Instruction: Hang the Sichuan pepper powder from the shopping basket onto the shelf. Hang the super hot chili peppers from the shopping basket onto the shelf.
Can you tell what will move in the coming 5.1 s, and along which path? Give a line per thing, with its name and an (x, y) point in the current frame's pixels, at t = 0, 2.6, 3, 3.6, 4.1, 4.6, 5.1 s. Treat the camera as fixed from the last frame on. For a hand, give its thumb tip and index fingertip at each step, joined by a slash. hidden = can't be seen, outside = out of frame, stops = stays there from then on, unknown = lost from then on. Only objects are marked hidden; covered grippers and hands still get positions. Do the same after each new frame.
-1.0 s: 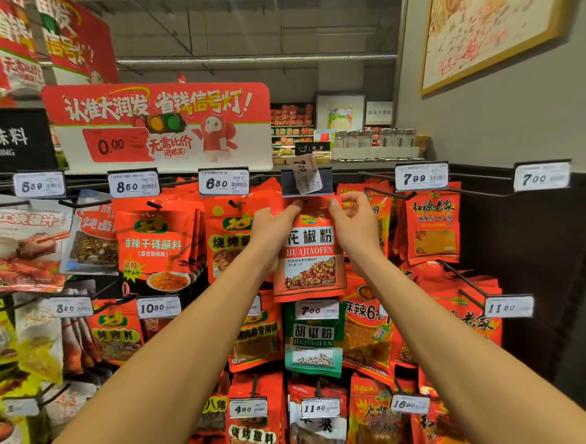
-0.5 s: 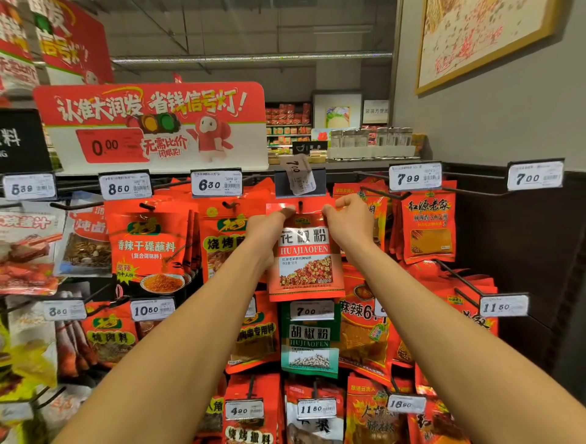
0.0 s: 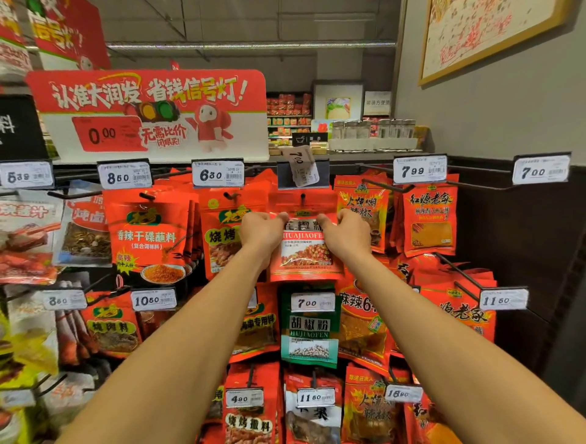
left hand: (285, 211)/(278, 227) outside outside outside outside outside outside
right hand: (319, 212)/(333, 225) outside outside outside outside outside outside

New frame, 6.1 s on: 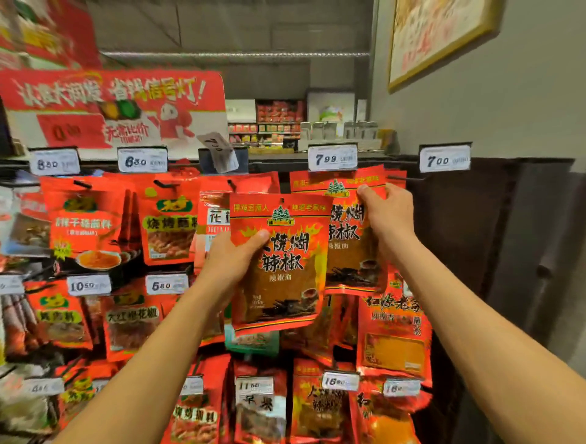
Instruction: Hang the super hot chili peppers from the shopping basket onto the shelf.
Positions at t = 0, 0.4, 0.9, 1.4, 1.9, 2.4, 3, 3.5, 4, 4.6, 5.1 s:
flame-print hot chili packet: (279, 263) (290, 255) (288, 254) (287, 252) (302, 246) (332, 231) (327, 233) (320, 218) stops
flame-print hot chili packet: (348, 231) (353, 229) (352, 231) (341, 225) (341, 206) hidden hidden hidden hidden hidden hidden
left hand: (269, 232)/(271, 226) (281, 221)/(278, 230) (277, 220)/(276, 229) (275, 220)/(276, 227) (292, 215)/(291, 222) (320, 188)/(324, 201) (311, 185)/(308, 203) (307, 181)/(295, 193) (278, 241)/(287, 248) outside outside
right hand: (357, 183)/(361, 191) (353, 183)/(354, 197) (354, 186)/(353, 200) (332, 185)/(336, 194) (344, 190)/(346, 200) (351, 170)/(350, 179) (340, 181)/(352, 196) (340, 181)/(344, 186) (367, 245)/(359, 253) outside outside

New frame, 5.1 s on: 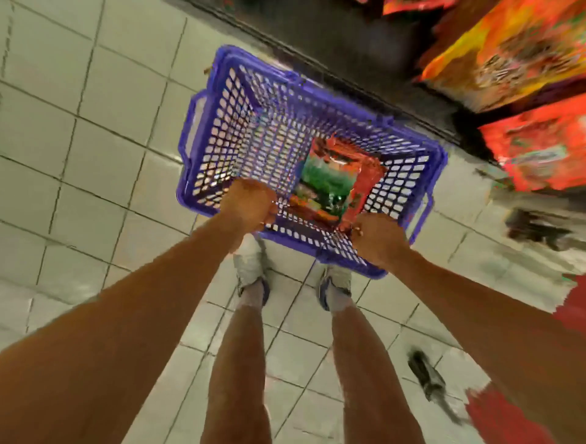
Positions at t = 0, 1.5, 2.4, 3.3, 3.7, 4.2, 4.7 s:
flame-print hot chili packet: (325, 181) (269, 166) (237, 128) hidden hidden hidden hidden
flame-print hot chili packet: hidden (319, 197) (410, 130) hidden hidden hidden hidden
left hand: (273, 199)/(274, 200) (261, 167)/(259, 168) (183, 89)/(199, 104) unknown
right hand: (359, 231)/(357, 228) (338, 220)/(315, 195) (435, 65)/(405, 88) unknown

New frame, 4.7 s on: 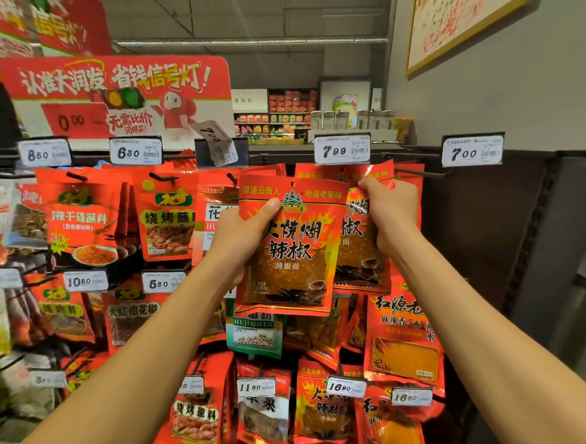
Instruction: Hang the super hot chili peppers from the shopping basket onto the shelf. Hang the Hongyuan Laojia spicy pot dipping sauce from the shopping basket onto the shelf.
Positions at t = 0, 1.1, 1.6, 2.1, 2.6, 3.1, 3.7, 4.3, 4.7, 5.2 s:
flame-print hot chili packet: (291, 245) (293, 250) (306, 245) (341, 232) (338, 235) (334, 225) (335, 221) (335, 221) hidden hidden
flame-print hot chili packet: (357, 229) (359, 232) (353, 210) hidden hidden hidden hidden hidden hidden hidden
left hand: (278, 201)/(279, 207) (281, 208)/(282, 212) (294, 203)/(293, 207) (325, 179)/(326, 195) (325, 181)/(320, 198) (322, 178)/(308, 196) (313, 198)/(307, 195) (222, 402)/(230, 406) outside outside
right hand: (357, 182)/(358, 189) (348, 174)/(358, 196) (352, 182)/(356, 193) (363, 161)/(363, 171) (356, 172)/(359, 184) (347, 174)/(362, 177) (383, 191)/(374, 195) (350, 419)/(341, 423) outside outside

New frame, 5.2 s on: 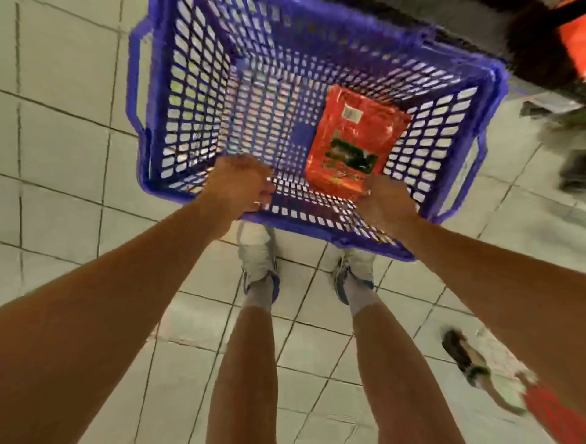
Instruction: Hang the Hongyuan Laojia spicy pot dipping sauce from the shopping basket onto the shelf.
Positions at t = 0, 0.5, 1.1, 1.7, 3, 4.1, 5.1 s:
red Hongyuan Laojia dipping seasoning packet: (353, 146) (338, 146) (315, 153) (255, 154) hidden hidden hidden
red Hongyuan Laojia dipping seasoning packet: hidden hidden (334, 129) (341, 147) hidden hidden hidden
left hand: (261, 162)/(266, 179) (261, 175)/(274, 176) (271, 139)/(276, 167) (248, 152)/(250, 140) unknown
right hand: (363, 202)/(362, 198) (360, 157)/(366, 112) (338, 154)/(338, 147) (359, 172)/(328, 129) unknown

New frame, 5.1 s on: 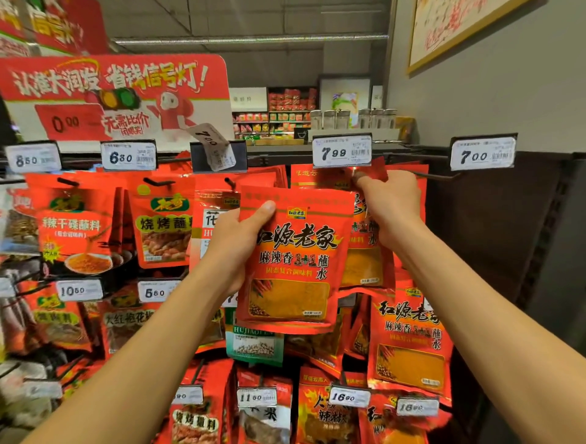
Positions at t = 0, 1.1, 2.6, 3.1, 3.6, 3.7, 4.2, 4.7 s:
red Hongyuan Laojia dipping seasoning packet: (293, 260) (289, 264) (305, 261) (335, 241) (341, 236) (339, 239) (334, 220) (328, 217)
red Hongyuan Laojia dipping seasoning packet: (362, 229) (359, 229) (348, 211) hidden hidden hidden hidden hidden
left hand: (274, 203)/(279, 208) (269, 208)/(274, 213) (285, 206)/(289, 214) (318, 187)/(321, 196) (329, 177)/(327, 187) (327, 182)/(324, 191) (319, 174)/(309, 188) (290, 230)/(297, 229)
right hand: (351, 170)/(356, 189) (339, 179)/(350, 189) (342, 173)/(360, 179) (394, 169)/(385, 170) (358, 171)/(364, 181) (354, 178)/(360, 186) (353, 172)/(357, 174) (395, 236)/(388, 239)

